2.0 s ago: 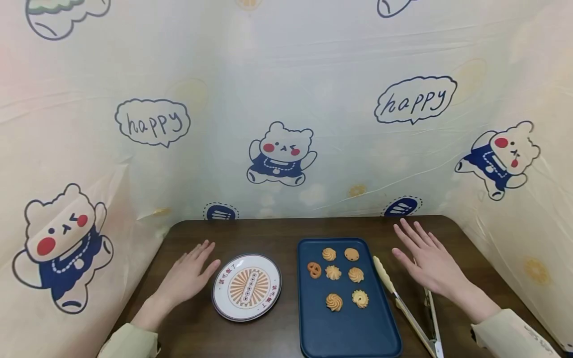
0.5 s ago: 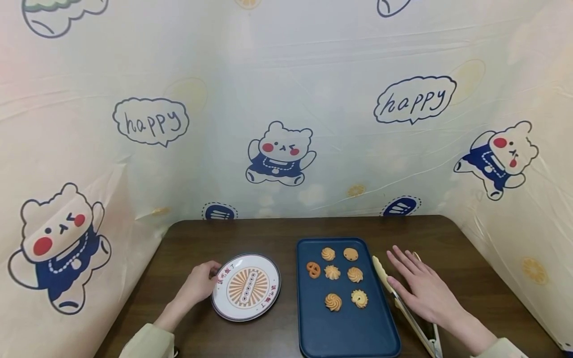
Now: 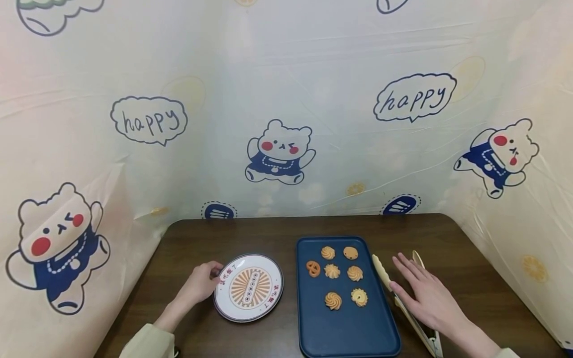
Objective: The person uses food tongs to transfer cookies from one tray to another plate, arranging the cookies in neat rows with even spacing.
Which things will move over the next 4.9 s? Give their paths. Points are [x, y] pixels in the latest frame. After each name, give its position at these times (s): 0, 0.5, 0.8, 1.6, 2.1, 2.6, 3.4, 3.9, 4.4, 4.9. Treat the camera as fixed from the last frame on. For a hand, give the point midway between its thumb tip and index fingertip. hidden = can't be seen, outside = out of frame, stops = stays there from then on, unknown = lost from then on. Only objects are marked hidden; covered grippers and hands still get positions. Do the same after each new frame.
white plate with orange sunburst pattern: [249, 287] [252, 288] [254, 290] [255, 290] [255, 290] [255, 290] [260, 292] stops
metal food tongs with cream tips: [415, 310] [413, 306] [412, 305] [408, 302] [407, 300] [403, 281] [379, 261] [375, 260] stops
left hand: [211, 275] [214, 275] [216, 276] [218, 277] [217, 278] [217, 277] [222, 279] stops
right hand: [385, 272] [398, 282] [399, 287] [403, 291] [402, 290] [400, 277] [374, 262] [369, 261] stops

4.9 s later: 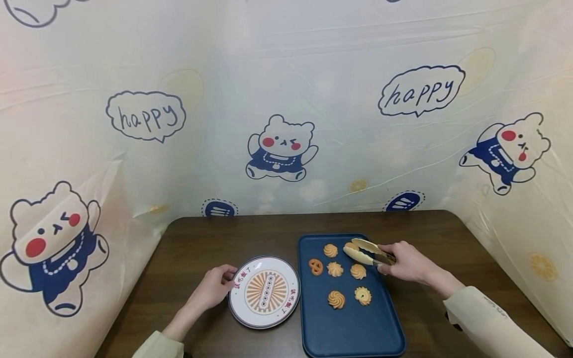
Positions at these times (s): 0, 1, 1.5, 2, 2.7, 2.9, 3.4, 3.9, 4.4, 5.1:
metal food tongs with cream tips: [378, 257] [315, 249] [293, 264] [285, 269] [284, 271] [285, 270] [326, 255] [361, 262] [385, 272] [385, 276]
round golden swirl cookie: [352, 248] [290, 244] [268, 262] [259, 267] stops
right hand: [370, 257] [309, 251] [284, 266] [275, 271] [273, 272] [277, 270] [317, 258] [358, 263] [380, 276] [380, 280]

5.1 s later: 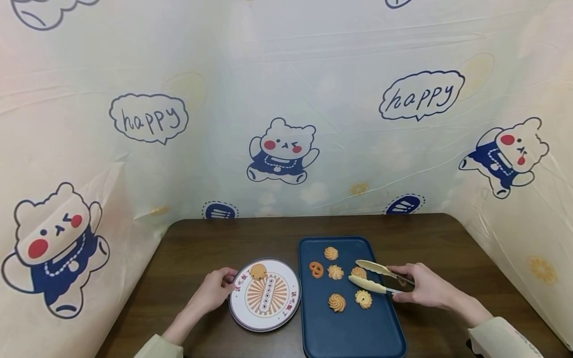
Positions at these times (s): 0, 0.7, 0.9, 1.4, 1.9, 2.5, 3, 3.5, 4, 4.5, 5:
metal food tongs with cream tips: [386, 279] [386, 280] [386, 280] [381, 272] [360, 259] [336, 255] [321, 260] [304, 269] stops
round golden ridged cookie: [359, 273] [360, 272] [360, 271] [355, 265] [333, 252] [309, 252] [293, 259] [280, 268] stops
right hand: [381, 283] [380, 282] [381, 281] [375, 274] [355, 261] [329, 255] [312, 260] [297, 269] [293, 271] [293, 271] [297, 269]

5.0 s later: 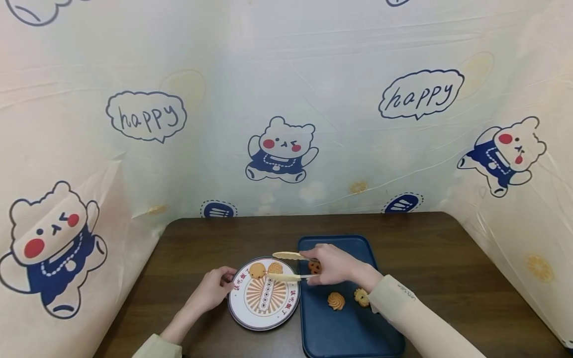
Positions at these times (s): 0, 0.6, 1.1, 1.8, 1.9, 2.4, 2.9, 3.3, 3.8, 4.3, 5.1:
metal food tongs with cream tips: [302, 267] [325, 261] [351, 264] [385, 287] [388, 289] [393, 303] [393, 304] [393, 303] [389, 294] [376, 283] [339, 273]
pale flower cookie with dark center: [362, 296] [362, 296] [362, 296] [362, 296] [362, 296] [362, 296] [362, 295] [363, 295] [359, 288] [345, 277] [310, 270]
right hand: [295, 268] [316, 263] [346, 266] [380, 289] [382, 292] [387, 304] [388, 307] [388, 306] [384, 297] [371, 285] [334, 274]

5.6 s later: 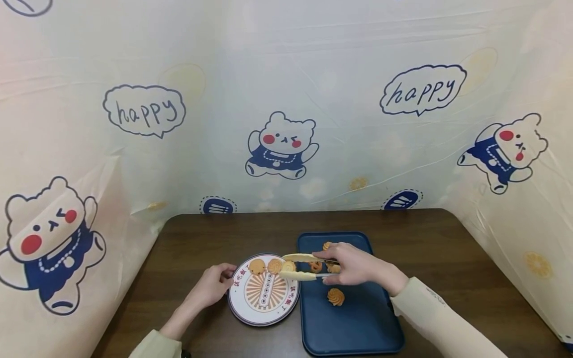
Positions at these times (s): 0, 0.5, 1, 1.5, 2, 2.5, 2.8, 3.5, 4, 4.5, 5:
metal food tongs with cream tips: [316, 268] [298, 269] [282, 276] [273, 281] [270, 282] [270, 284] [271, 281] [300, 263] [327, 254] [348, 249] [354, 250]
pale flower cookie with dark center: [288, 267] [272, 270] [257, 278] [247, 284] stops
right hand: [310, 269] [292, 270] [276, 276] [265, 282] [263, 282] [262, 284] [265, 280] [293, 264] [321, 254] [341, 250] [348, 251]

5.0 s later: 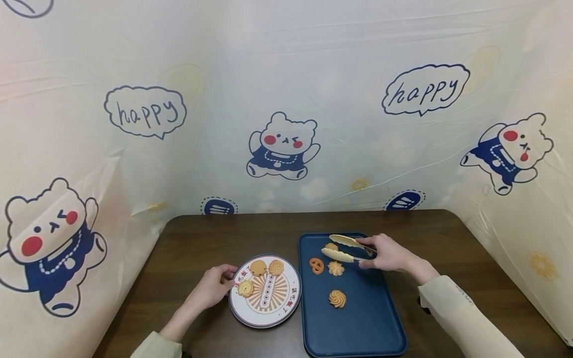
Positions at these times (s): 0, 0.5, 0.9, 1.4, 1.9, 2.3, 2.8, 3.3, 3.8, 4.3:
metal food tongs with cream tips: [355, 252] [356, 252] [356, 252] [356, 253] [356, 250] [353, 247] [339, 251] [317, 264] [302, 270] [296, 282]
small golden swirl cookie: [331, 249] [331, 248] [332, 248] [332, 248] [331, 245] [329, 243] [312, 247] [288, 262] [275, 270] [268, 283]
right hand: [350, 252] [351, 253] [351, 254] [350, 253] [350, 251] [348, 249] [333, 253] [311, 265] [297, 272] [290, 283]

